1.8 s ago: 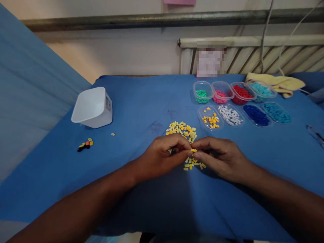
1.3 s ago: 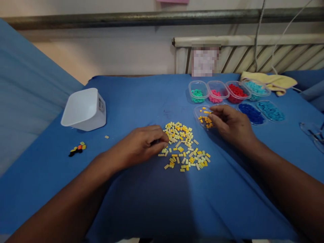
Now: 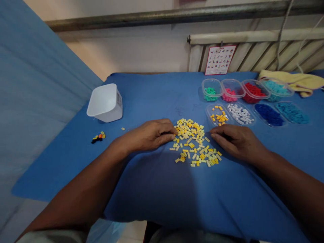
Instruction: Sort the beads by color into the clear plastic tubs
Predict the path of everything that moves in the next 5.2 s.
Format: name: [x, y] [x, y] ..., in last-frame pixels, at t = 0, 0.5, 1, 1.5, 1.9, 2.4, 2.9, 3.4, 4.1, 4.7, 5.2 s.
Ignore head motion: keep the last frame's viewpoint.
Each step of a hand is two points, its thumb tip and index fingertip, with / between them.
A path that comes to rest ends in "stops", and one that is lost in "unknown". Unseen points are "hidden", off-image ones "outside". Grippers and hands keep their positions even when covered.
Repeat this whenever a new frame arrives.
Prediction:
yellow bead: hidden [198, 144] [200, 142] [202, 144] [221, 115] hidden hidden hidden hidden hidden hidden
yellow bead: hidden hidden hidden hidden hidden [172, 132] [171, 131] [171, 131] [200, 145] [222, 119] hidden
left hand: [175, 138]/[178, 139] [203, 148]/[203, 143] [204, 144]/[201, 141] [203, 148]/[202, 153] [174, 128]/[176, 128] [173, 132]/[174, 132] [171, 132]/[174, 132] [171, 133]/[172, 133] [196, 148]/[198, 145] [176, 124]/[180, 124] [179, 133]/[184, 132]
right hand: [214, 137]/[208, 136] [202, 152]/[199, 144] [203, 148]/[201, 146] [204, 151]/[201, 148] [222, 119]/[221, 114] [216, 132]/[211, 130] [216, 134]/[211, 133] [215, 137]/[209, 135] [207, 156]/[201, 152] [224, 123]/[221, 121] [219, 134]/[213, 133]

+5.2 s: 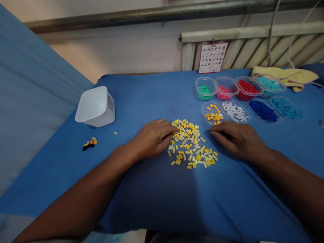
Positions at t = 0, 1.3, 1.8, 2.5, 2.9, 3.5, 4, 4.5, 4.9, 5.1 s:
yellow bead: hidden [173, 133] [181, 136] [197, 144] [197, 142] [220, 107] hidden hidden hidden hidden
left hand: [174, 136]/[179, 133] [170, 134]/[171, 134] [173, 133]/[171, 135] [199, 148]/[196, 143] [197, 143]/[199, 141] [176, 119]/[179, 117] [175, 118]/[177, 116] [185, 134]/[192, 126] [180, 128]/[185, 123] [182, 131]/[189, 123]
right hand: [214, 134]/[209, 133] [211, 136]/[207, 135] [211, 137]/[207, 135] [201, 153]/[195, 151] [200, 150]/[195, 147] [221, 111]/[217, 107] [223, 114]/[215, 109] [198, 141]/[188, 132] [205, 144]/[201, 143] [198, 142]/[190, 128]

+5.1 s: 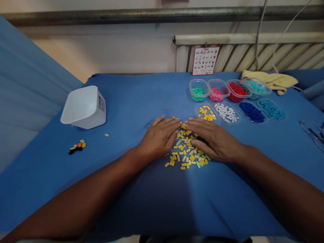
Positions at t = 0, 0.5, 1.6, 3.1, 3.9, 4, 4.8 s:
yellow bead: hidden hidden hidden hidden [190, 141] [191, 146] [213, 114]
left hand: [176, 133]/[183, 125] [172, 128]/[176, 126] [179, 135]/[183, 133] [168, 130]/[169, 130] [187, 141]/[186, 140] [192, 145]/[190, 145] [175, 135]/[177, 133]
right hand: [192, 143]/[183, 130] [189, 144]/[184, 136] [205, 129]/[200, 121] [208, 130]/[203, 128] [193, 148]/[192, 144] [191, 150]/[192, 147] [216, 117]/[212, 114]

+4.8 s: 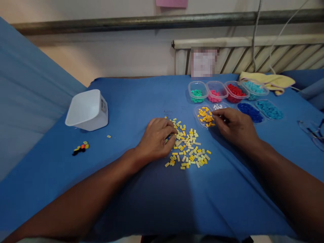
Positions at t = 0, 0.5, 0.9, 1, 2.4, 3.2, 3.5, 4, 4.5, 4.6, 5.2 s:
yellow bead: hidden hidden hidden hidden hidden [191, 132] [194, 133] [212, 112] hidden hidden hidden
left hand: [175, 136]/[177, 134] [175, 139]/[178, 138] [174, 140]/[177, 140] [174, 140]/[176, 139] [181, 138]/[185, 137] [186, 138]/[192, 136] [186, 139]/[193, 135] [189, 150]/[186, 148] [180, 149]/[186, 149] [182, 149]/[185, 151] [185, 136]/[188, 136]
right hand: [215, 118]/[211, 115] [205, 135]/[200, 135] [200, 142]/[197, 141] [200, 143]/[196, 142] [198, 145]/[194, 144] [196, 141]/[193, 136] [198, 136]/[196, 135] [213, 113]/[212, 111] [204, 130]/[202, 129] [203, 133]/[200, 132] [199, 146]/[197, 145]

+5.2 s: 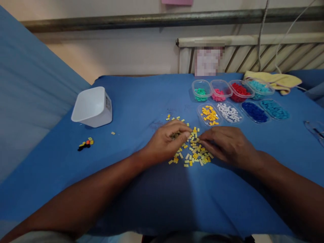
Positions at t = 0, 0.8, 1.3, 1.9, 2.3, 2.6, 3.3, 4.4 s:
pile of pale and bright yellow beads: [189, 144] [189, 144] [186, 138] [189, 142] [189, 144] stops
left hand: [189, 134]/[191, 134] [172, 125]/[179, 118] [206, 188]/[212, 160] [176, 126]/[177, 116] [173, 127]/[178, 120] [169, 126]/[177, 120] [175, 131]/[182, 127] [177, 132]/[180, 133]
right hand: [203, 144]/[200, 143] [216, 129]/[212, 126] [212, 133]/[207, 131] [207, 143]/[200, 137] [225, 166]/[211, 157] unknown

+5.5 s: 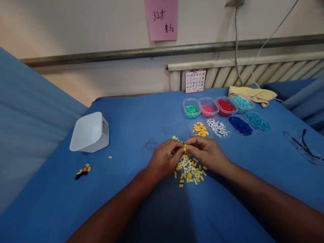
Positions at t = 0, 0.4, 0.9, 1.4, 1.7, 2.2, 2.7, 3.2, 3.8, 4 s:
yellow bead: [185, 148] [183, 151] [185, 148] [191, 146] [201, 128] hidden hidden hidden hidden hidden
yellow bead: hidden hidden hidden hidden hidden [179, 146] [186, 145] hidden hidden hidden
left hand: [182, 149]/[184, 149] [180, 152]/[183, 152] [183, 152]/[187, 147] [179, 148]/[183, 144] [160, 129]/[163, 128] [166, 134]/[169, 132] [166, 134]/[170, 132] stops
right hand: [184, 148]/[183, 147] [187, 153]/[184, 153] [185, 151]/[186, 149] [192, 148]/[190, 146] [202, 130]/[200, 127] [185, 148]/[178, 148] [189, 145]/[185, 145] [209, 122]/[206, 120] [182, 158]/[178, 161] [187, 154]/[182, 158]

